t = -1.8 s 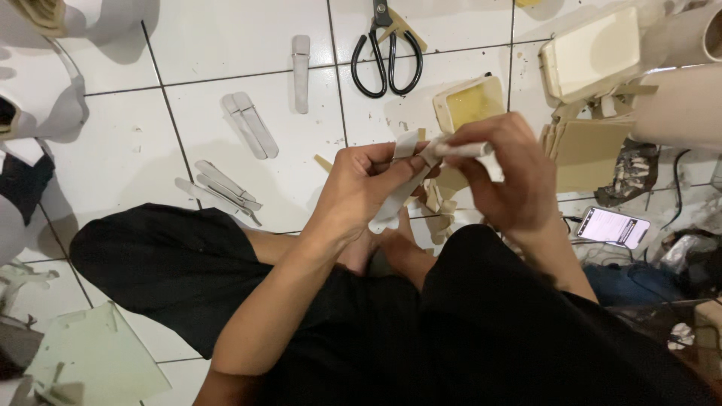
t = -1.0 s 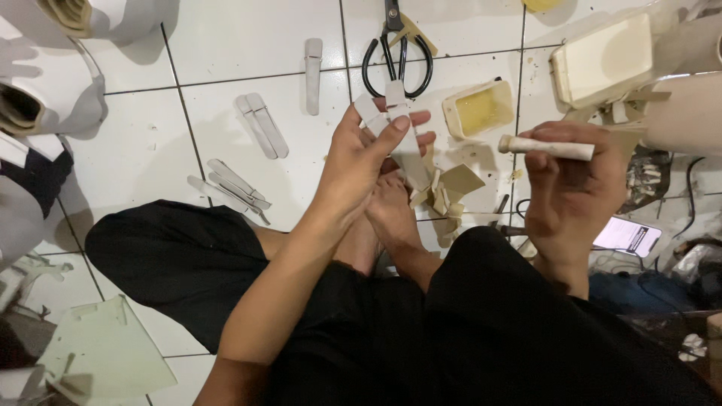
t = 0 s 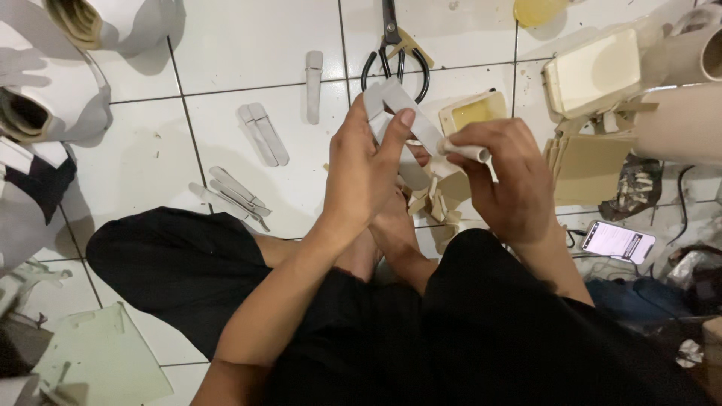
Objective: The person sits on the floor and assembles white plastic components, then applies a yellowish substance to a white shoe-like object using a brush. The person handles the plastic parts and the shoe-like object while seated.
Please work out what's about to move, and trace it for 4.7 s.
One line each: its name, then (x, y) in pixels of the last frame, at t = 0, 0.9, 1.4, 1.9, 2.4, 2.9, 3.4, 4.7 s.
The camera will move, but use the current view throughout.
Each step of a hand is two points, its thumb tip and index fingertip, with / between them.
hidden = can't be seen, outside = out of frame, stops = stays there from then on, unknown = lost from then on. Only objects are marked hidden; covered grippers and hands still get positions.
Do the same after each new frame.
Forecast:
white tube-handled glue brush: (465, 151) (586, 144) (595, 118) (518, 108) (433, 138) (443, 122) (485, 136) (449, 155)
white plastic strip: (413, 117) (451, 26) (472, 28) stops
white plastic strip: (384, 129) (426, 74) (441, 55) (400, 146) (384, 165) (394, 161) (380, 116) (378, 106)
left hand: (413, 120)/(401, 112) (459, 30)/(448, 19) (447, 22)/(456, 36) (416, 128)/(425, 129) (395, 148)/(406, 140) (398, 153)/(410, 149) (377, 119)/(384, 113) (395, 120)/(389, 132)
right hand: (452, 156)/(455, 148) (571, 146)/(582, 140) (585, 118)/(587, 115) (505, 118)/(509, 107) (417, 151)/(419, 130) (435, 124)/(438, 125) (470, 137)/(480, 125) (433, 165)/(432, 159)

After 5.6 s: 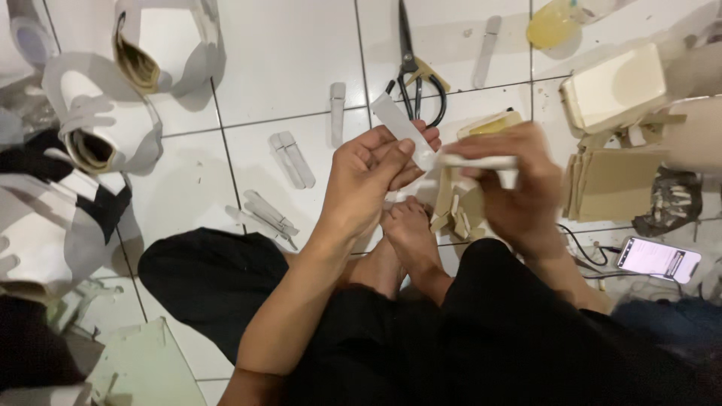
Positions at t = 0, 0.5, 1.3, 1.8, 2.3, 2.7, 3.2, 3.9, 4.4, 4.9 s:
white tube-handled glue brush: (479, 161) (481, 157) (520, 157) (524, 140) (511, 142) (507, 145) (494, 139) (513, 164) (516, 164) (526, 162)
black-handled scissors: (411, 70) (411, 70) (411, 70) (411, 70) (412, 74) (395, 156) (381, 178) stops
white plastic strip: (403, 131) (403, 71) (464, 44) stops
white plastic strip: (336, 114) (336, 114) (336, 114) (336, 114) (336, 114) (336, 114) (346, 107) (355, 151) (363, 165) (344, 136)
left hand: (414, 142)/(405, 157) (408, 87)/(398, 82) (465, 58)/(450, 66) (363, 118)/(333, 109) (418, 69)/(400, 61) (403, 164)/(386, 158) (344, 130)/(333, 123) (361, 152)/(363, 134) (380, 143)/(381, 145) (355, 103)/(361, 100)
right hand: (456, 166)/(455, 161) (479, 165)/(474, 156) (510, 165)/(512, 158) (511, 150)/(522, 142) (500, 150)/(508, 144) (495, 156)/(506, 147) (488, 152)/(493, 143) (504, 169)/(514, 163) (510, 171)/(518, 165) (519, 165)/(525, 164)

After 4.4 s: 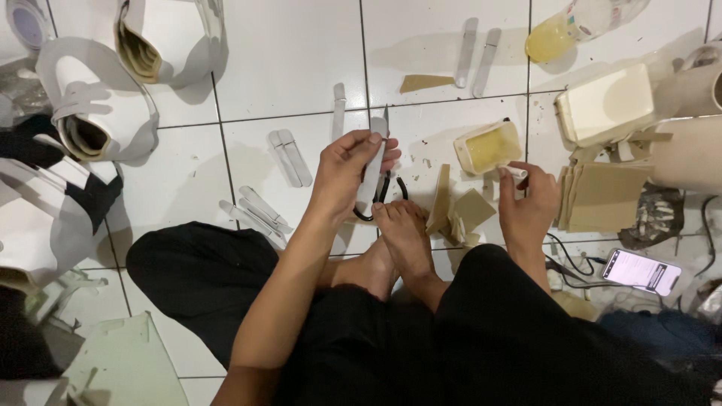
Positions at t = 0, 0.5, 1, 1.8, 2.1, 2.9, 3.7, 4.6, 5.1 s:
white tube-handled glue brush: (513, 171) (522, 170) (555, 162) (470, 146) (465, 153) (474, 115) (465, 141) (490, 167) (454, 168)
white plastic strip: (372, 160) (362, 127) (379, 147) (413, 183) (413, 185) (418, 164) (414, 182) (405, 130) (416, 136)
left hand: (383, 142)/(384, 145) (362, 101)/(367, 99) (390, 122)/(395, 113) (435, 178)/(438, 157) (432, 178)/(435, 158) (432, 145)/(446, 127) (429, 162)/(443, 151) (408, 141)/(409, 126) (422, 145)/(425, 126)
right hand: (506, 177)/(514, 172) (516, 173)/(522, 171) (547, 162)/(556, 162) (461, 157)/(466, 146) (448, 161)/(450, 154) (466, 122)/(467, 111) (451, 153)/(454, 139) (473, 174)/(480, 162) (448, 178)/(446, 162)

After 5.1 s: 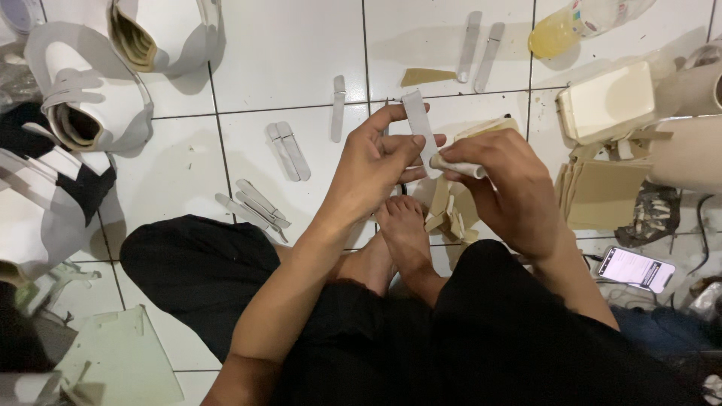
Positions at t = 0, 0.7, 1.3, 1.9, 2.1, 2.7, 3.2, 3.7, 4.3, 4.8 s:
white tube-handled glue brush: (458, 166) (490, 176) (510, 124) (574, 127) (577, 141) (566, 142) (537, 145) (541, 146) (560, 149) (570, 168)
white plastic strip: (422, 134) (410, 106) (471, 62) (419, 41) (443, 31) (455, 33) stops
white plastic strip: (337, 108) (337, 108) (337, 108) (337, 108) (337, 108) (337, 108) (341, 88) (412, 148) (460, 155) (470, 170)
left hand: (426, 142)/(428, 123) (411, 134)/(398, 95) (461, 94)/(444, 62) (414, 56)/(402, 35) (443, 31)/(441, 5) (349, 53)/(347, 56) (335, 98)/(336, 97) (401, 132)/(415, 116) (453, 145)/(456, 133) (469, 169)/(470, 151)
right hand: (451, 176)/(450, 160) (474, 193)/(476, 180) (496, 130)/(503, 117) (560, 127)/(571, 121) (569, 141)/(574, 140) (556, 143)/(564, 139) (521, 153)/(527, 143) (524, 156)/(529, 145) (544, 157)/(548, 148) (568, 173)/(568, 165)

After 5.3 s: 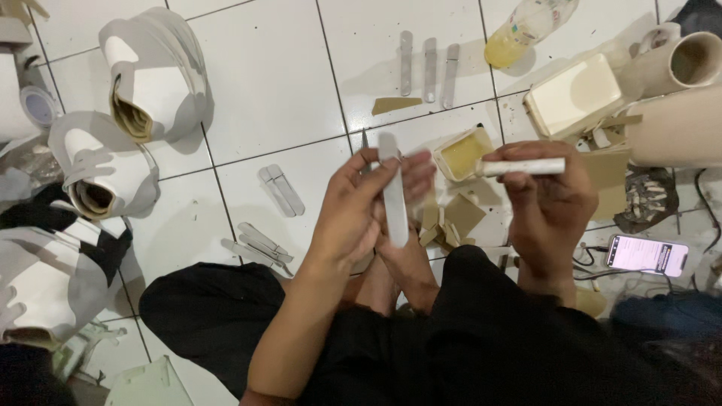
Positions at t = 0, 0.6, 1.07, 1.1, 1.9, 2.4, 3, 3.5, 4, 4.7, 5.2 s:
white tube-handled glue brush: (521, 167) (494, 173) (491, 173) (491, 173) (495, 169) (503, 167) (536, 166) (557, 162) (522, 167) (486, 176) (488, 177)
white plastic strip: (393, 189) (376, 164) (374, 154) (375, 154) (366, 135) (361, 140) (365, 100) (391, 69) stops
left hand: (394, 170)/(391, 165) (379, 149)/(393, 128) (394, 171)/(387, 143) (396, 172)/(387, 143) (355, 117)/(359, 121) (350, 120)/(356, 123) (373, 86)/(380, 89) (398, 58)/(383, 54) (314, 83)/(327, 84) (280, 200)/(265, 190) (237, 234)/(211, 230)
right hand: (513, 177)/(512, 161) (486, 180)/(489, 172) (491, 184)/(489, 172) (491, 184)/(488, 173) (486, 175)/(489, 168) (494, 174)/(495, 166) (532, 171)/(529, 166) (553, 166)/(550, 162) (516, 172)/(516, 169) (480, 184)/(499, 176) (478, 189)/(487, 185)

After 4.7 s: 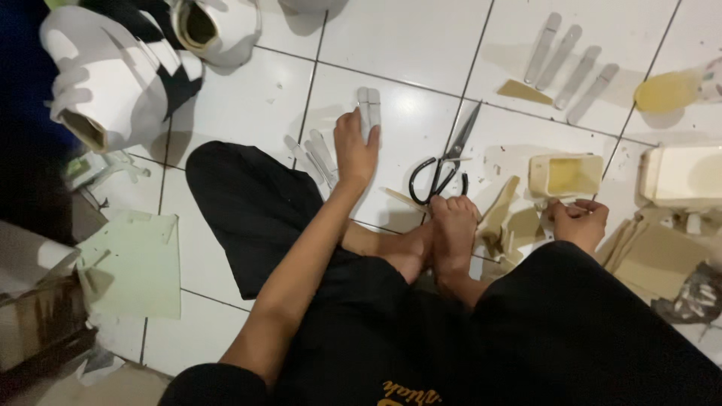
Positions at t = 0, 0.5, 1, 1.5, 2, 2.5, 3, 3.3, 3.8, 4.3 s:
white tube-handled glue brush: (570, 208) (577, 208) (578, 210) (585, 216) (595, 224) (554, 174) (609, 187) (619, 186) (574, 180) (555, 181)
white shoe upper: (310, 6) (310, 6) (310, 6) (310, 6) (310, 6) (310, 6) (310, 6) (310, 6) (310, 6) outside
small white scrap: hidden hidden (287, 155) (324, 138) (360, 122) (474, 164) (429, 198) (406, 215) stops
left hand: (375, 134)/(364, 117) (319, 146)/(299, 130) (294, 155)/(292, 148) (368, 139)/(359, 131) (367, 132)/(357, 125) (458, 180)/(469, 148) (449, 197)/(419, 213) (402, 182)/(384, 203) (303, 5)/outside (313, 6)/(311, 4)
right hand: (560, 212)/(582, 214) (560, 215)/(571, 216) (564, 213)/(576, 214) (578, 214)/(574, 222) (441, 209)/(440, 222) (578, 183)/(561, 180) (626, 194)/(607, 204) (648, 199)/(614, 187) (577, 200)/(580, 188) (563, 200)/(562, 192)

